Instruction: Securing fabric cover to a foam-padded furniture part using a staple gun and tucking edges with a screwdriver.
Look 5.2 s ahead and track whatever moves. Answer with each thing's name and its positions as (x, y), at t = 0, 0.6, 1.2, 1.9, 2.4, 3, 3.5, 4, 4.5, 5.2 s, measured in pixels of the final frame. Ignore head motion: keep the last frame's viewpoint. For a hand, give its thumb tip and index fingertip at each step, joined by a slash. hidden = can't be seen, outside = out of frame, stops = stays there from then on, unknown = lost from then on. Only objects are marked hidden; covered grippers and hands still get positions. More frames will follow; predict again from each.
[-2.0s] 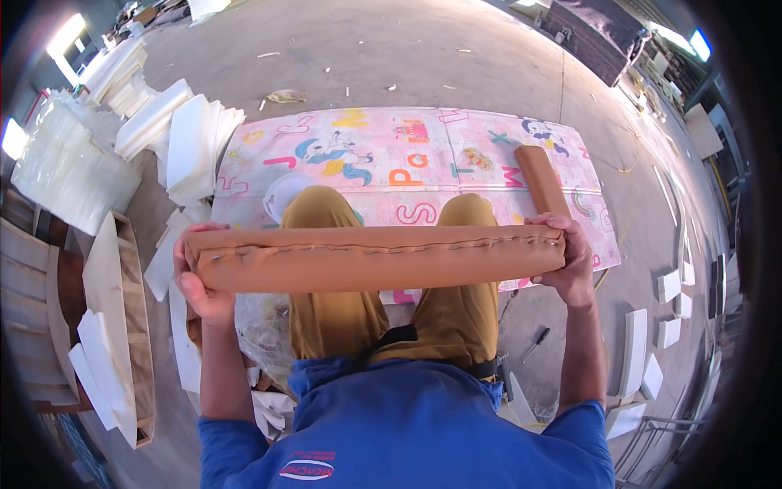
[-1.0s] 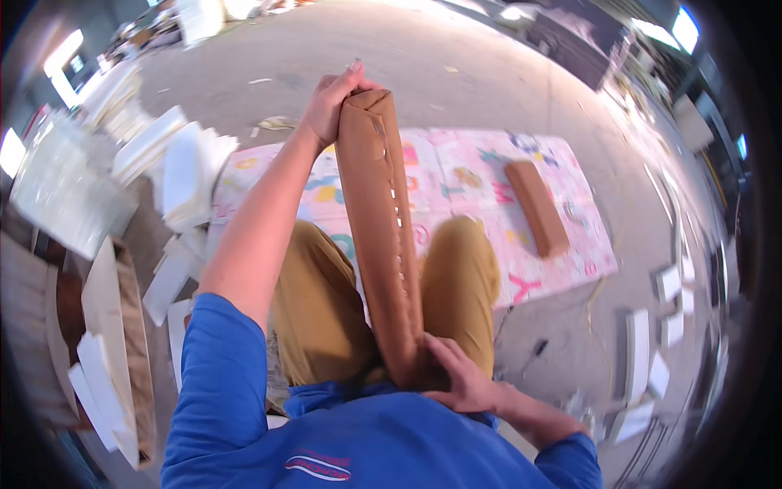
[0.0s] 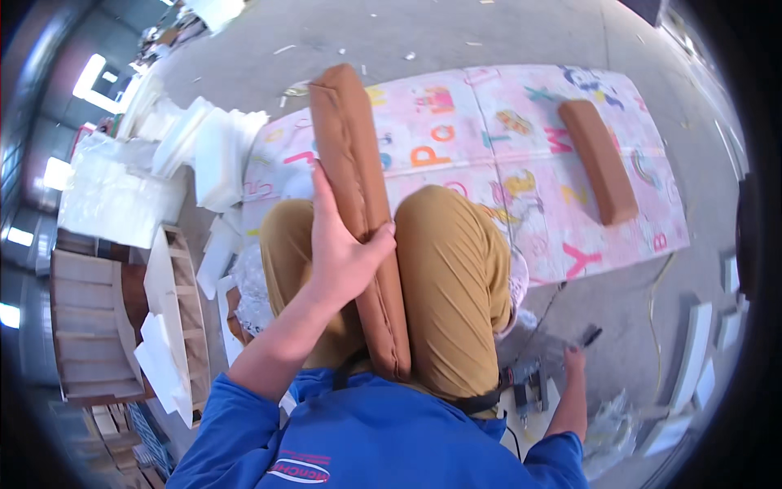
brown leather-covered padded panel with stapled seam: (363, 220) (387, 174) (382, 312) (379, 326) (379, 328) (391, 326) (378, 319) (380, 319) (377, 317) hidden
black-handled screwdriver: (588, 340) (588, 362) (475, 403) (498, 355) (469, 346) (442, 312) (413, 322) (422, 347) (432, 344) (436, 329)
left hand: (384, 224)/(316, 166) (355, 234)/(354, 100) (397, 345)/(423, 220) (420, 327)/(453, 214) (420, 329)/(452, 212) (432, 324)/(449, 210) (411, 314)/(422, 199) (405, 321)/(423, 207) (400, 317)/(419, 204) unknown
right hand: (570, 351)/(575, 350) (576, 352)/(576, 352) (466, 408)/(473, 387) (565, 375)/(552, 343) (560, 382)/(543, 343) (590, 384)/(536, 325) (538, 359)/(517, 321) (505, 359)/(502, 326) (504, 360)/(496, 332) (485, 342)/(507, 316)

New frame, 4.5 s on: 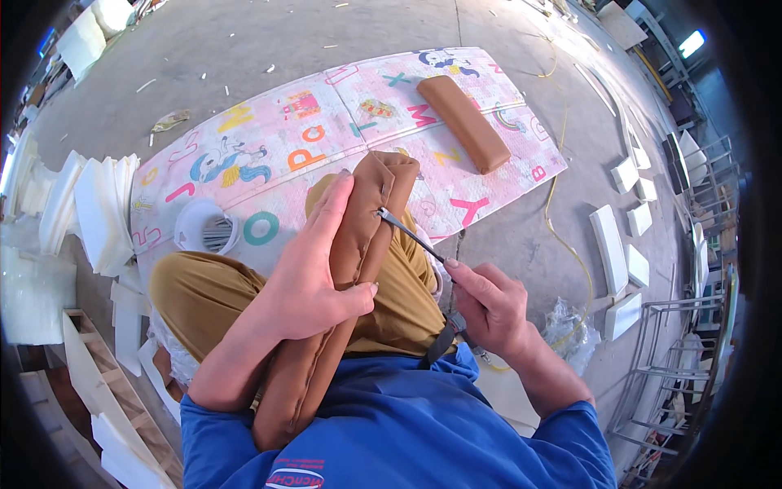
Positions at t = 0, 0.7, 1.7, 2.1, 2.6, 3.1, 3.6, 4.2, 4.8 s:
brown leather-covered padded panel with stapled seam: (340, 293) hidden (339, 293) (339, 295) (345, 296) (345, 299) (365, 303) (355, 301) (357, 302)
black-handled screwdriver: (437, 257) (433, 252) (468, 200) (463, 191) (465, 181) (471, 190) (477, 196) (478, 229) (484, 222)
right hand: (461, 287)/(449, 262) (439, 278)/(448, 249) (521, 234)/(482, 204) (529, 226)/(487, 194) (545, 213)/(491, 180) (541, 220)/(494, 191) (563, 231)/(515, 195) (507, 259)/(485, 233) (532, 259)/(491, 229)

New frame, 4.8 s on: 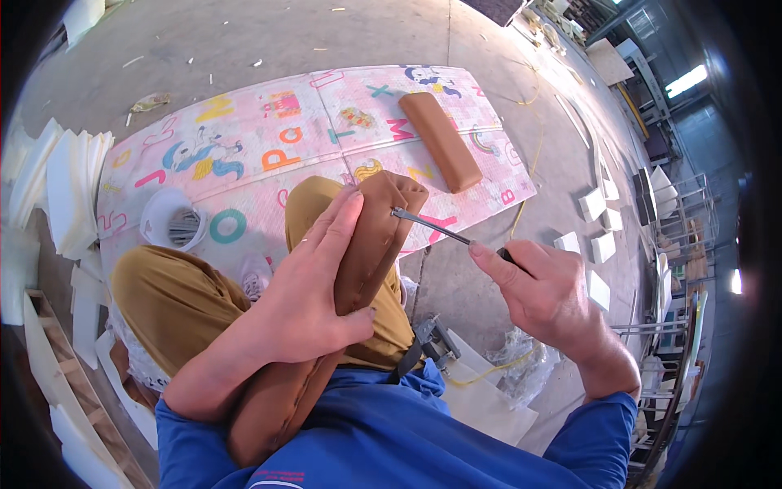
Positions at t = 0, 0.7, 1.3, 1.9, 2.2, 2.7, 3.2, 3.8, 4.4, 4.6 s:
brown leather-covered padded panel with stapled seam: (335, 312) (330, 309) (330, 309) (331, 310) (331, 310) (329, 310) (328, 311) (313, 318) (328, 308) (320, 309)
black-handled screwdriver: (466, 241) (427, 252) (448, 242) (453, 239) (460, 239) (458, 236) (428, 250) (443, 298) hidden hidden
right hand: (509, 279)/(474, 248) (437, 280)/(430, 249) (477, 276)/(459, 246) (468, 262)/(465, 237) (487, 264)/(479, 239) (482, 265)/(477, 237) (451, 278)/(428, 258) (436, 301)/(438, 292) (410, 201)/(405, 163) (378, 210)/(369, 168)

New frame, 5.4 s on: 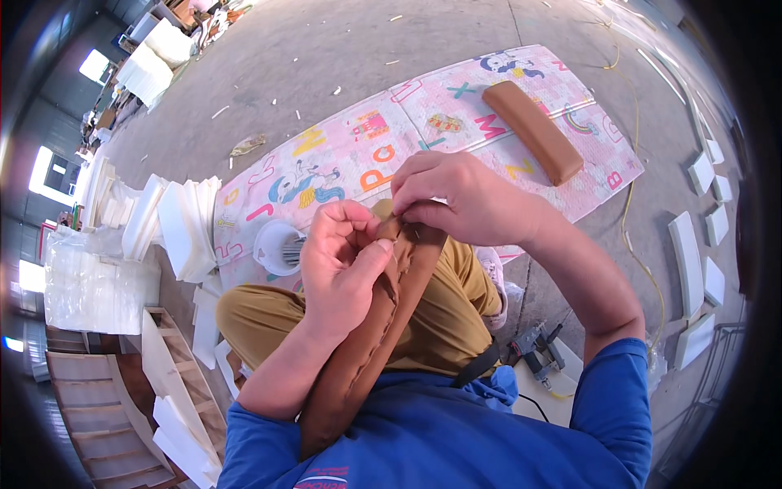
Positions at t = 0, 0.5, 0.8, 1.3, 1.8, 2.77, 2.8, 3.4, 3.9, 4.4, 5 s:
brown leather-covered padded panel with stapled seam: (370, 333) (371, 328) (375, 325) (377, 322) (383, 320) (385, 327) (385, 326) (376, 334) (379, 320) (353, 323) (341, 326)
left hand: (385, 244)/(369, 213) (400, 245)/(392, 226) (395, 237)/(391, 227) (407, 245)/(388, 223) (413, 227)/(403, 224) (417, 245)/(404, 226) (417, 249)/(402, 230) (406, 249)/(400, 244) (430, 280)/(397, 185) (381, 248)/(364, 233) (338, 220)/(327, 215)
right hand: (415, 215)/(405, 205) (421, 214)/(407, 200) (419, 218)/(410, 208) (410, 212)/(407, 204) (433, 225)/(416, 206) (423, 230)/(416, 222) (424, 231)/(416, 222) (421, 240)/(407, 228) (426, 242)/(425, 231) (387, 221)/(378, 210) (357, 204)/(340, 205)

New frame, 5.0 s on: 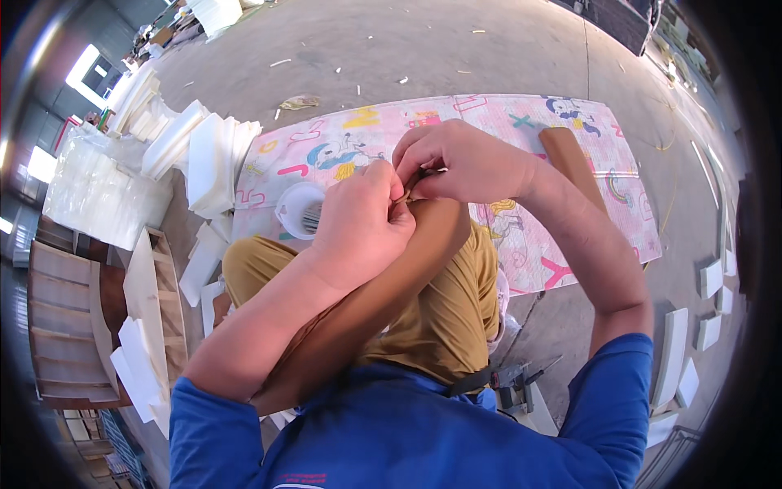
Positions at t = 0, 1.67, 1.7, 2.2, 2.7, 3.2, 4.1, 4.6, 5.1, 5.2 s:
brown leather-covered padded panel with stapled seam: (367, 306) (405, 312) (406, 312) (407, 314) (396, 315) (400, 302) (404, 288) (399, 296) stops
left hand: (397, 201)/(390, 193) (453, 302)/(469, 234) (454, 303)/(470, 236) (467, 287)/(479, 223) (495, 211)/(501, 219) (453, 193)/(465, 187) (466, 232)/(471, 175) (450, 220)/(453, 188) (451, 237)/(480, 195) (449, 233)/(478, 190)
right hand: (421, 192)/(406, 188) (503, 260)/(506, 253) (502, 258)/(505, 253) (498, 244)/(497, 250) (496, 232)/(493, 241) (497, 229)/(494, 236) (475, 226)/(478, 231) (471, 222)/(487, 220) (474, 229)/(490, 220) (476, 228)/(487, 217)

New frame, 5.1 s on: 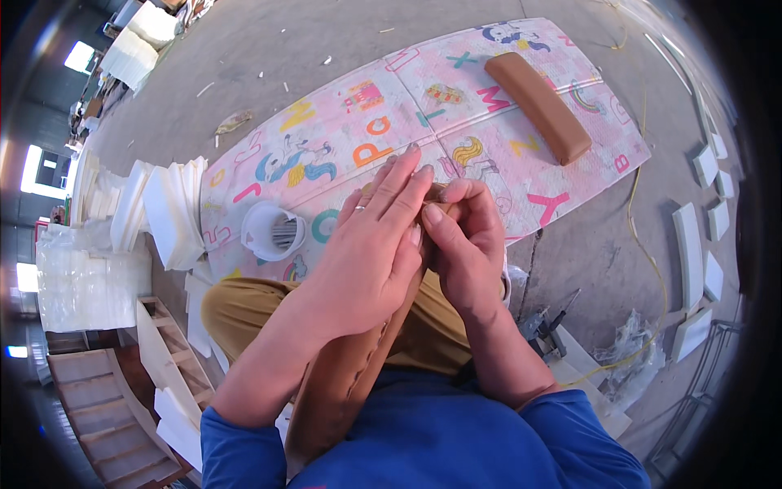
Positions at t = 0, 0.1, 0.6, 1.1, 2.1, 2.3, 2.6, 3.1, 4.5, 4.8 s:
brown leather-covered padded panel with stapled seam: (367, 318) (361, 318) (364, 323) (347, 330) (374, 325) (378, 322) (384, 313) (333, 314) (372, 329) (395, 331)
left hand: (403, 233)/(424, 170) (399, 229)/(419, 165) (406, 227)/(380, 137) (391, 251)/(372, 238) (387, 240)/(389, 239) (393, 243)/(396, 239) (411, 254)/(385, 176) (330, 214)/(302, 161) (355, 320)/(346, 253) (340, 281)/(370, 293)
right hand: (429, 214)/(446, 195) (430, 212)/(441, 193) (444, 219)/(417, 198) (418, 202)/(397, 200) (422, 216)/(406, 210) (417, 216)/(409, 211) (430, 218)/(425, 211) (339, 166)/(325, 161) (477, 192)/(451, 188) (505, 229)/(499, 219)

